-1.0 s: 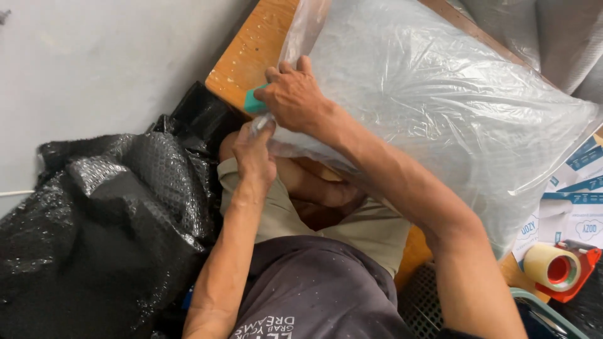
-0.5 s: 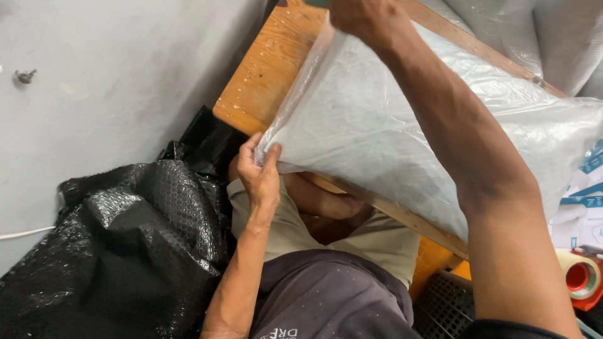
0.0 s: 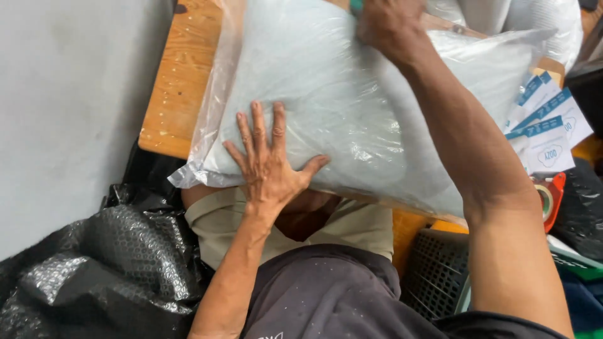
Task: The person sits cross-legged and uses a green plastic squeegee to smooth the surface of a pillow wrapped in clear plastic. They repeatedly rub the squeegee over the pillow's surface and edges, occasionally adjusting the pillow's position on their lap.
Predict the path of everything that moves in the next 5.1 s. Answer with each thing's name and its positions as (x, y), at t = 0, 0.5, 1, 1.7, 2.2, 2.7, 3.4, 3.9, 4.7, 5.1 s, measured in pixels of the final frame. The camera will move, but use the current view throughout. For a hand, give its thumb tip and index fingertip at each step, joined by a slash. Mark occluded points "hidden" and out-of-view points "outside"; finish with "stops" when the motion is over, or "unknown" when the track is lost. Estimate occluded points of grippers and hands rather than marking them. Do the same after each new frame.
white pillow in clear plastic wrap: (363, 104) (368, 111) (396, 107) (393, 113) (381, 119) (392, 119) (411, 123) (417, 122) (402, 115) (407, 112)
green plastic squeegee block: hidden hidden (394, 120) (413, 81) (426, 55) (435, 226) (496, 180) (484, 185) stops
left hand: (329, 159)/(278, 104) (337, 160)/(288, 108) (378, 138)/(344, 80) (374, 157)/(357, 111) (378, 160)/(347, 105) (381, 158)/(351, 101) (385, 168)/(354, 106) (328, 104)/(280, 65) (397, 67)/(353, 11) (444, 105)/(430, 48)

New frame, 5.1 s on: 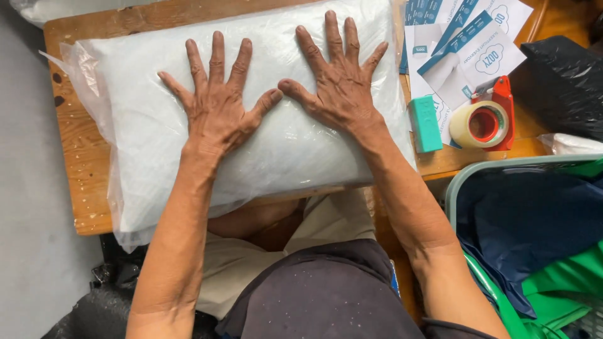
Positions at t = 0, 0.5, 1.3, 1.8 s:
white pillow in clear plastic wrap: (253, 113) (249, 109) (254, 116) (289, 108)
left hand: (278, 91)/(246, 37) (282, 95)/(251, 44) (268, 111)/(218, 50) (281, 118)/(234, 61)
right hand: (281, 83)/(298, 26) (279, 87)/(297, 34) (288, 84)/(307, 32) (322, 99)/(365, 48)

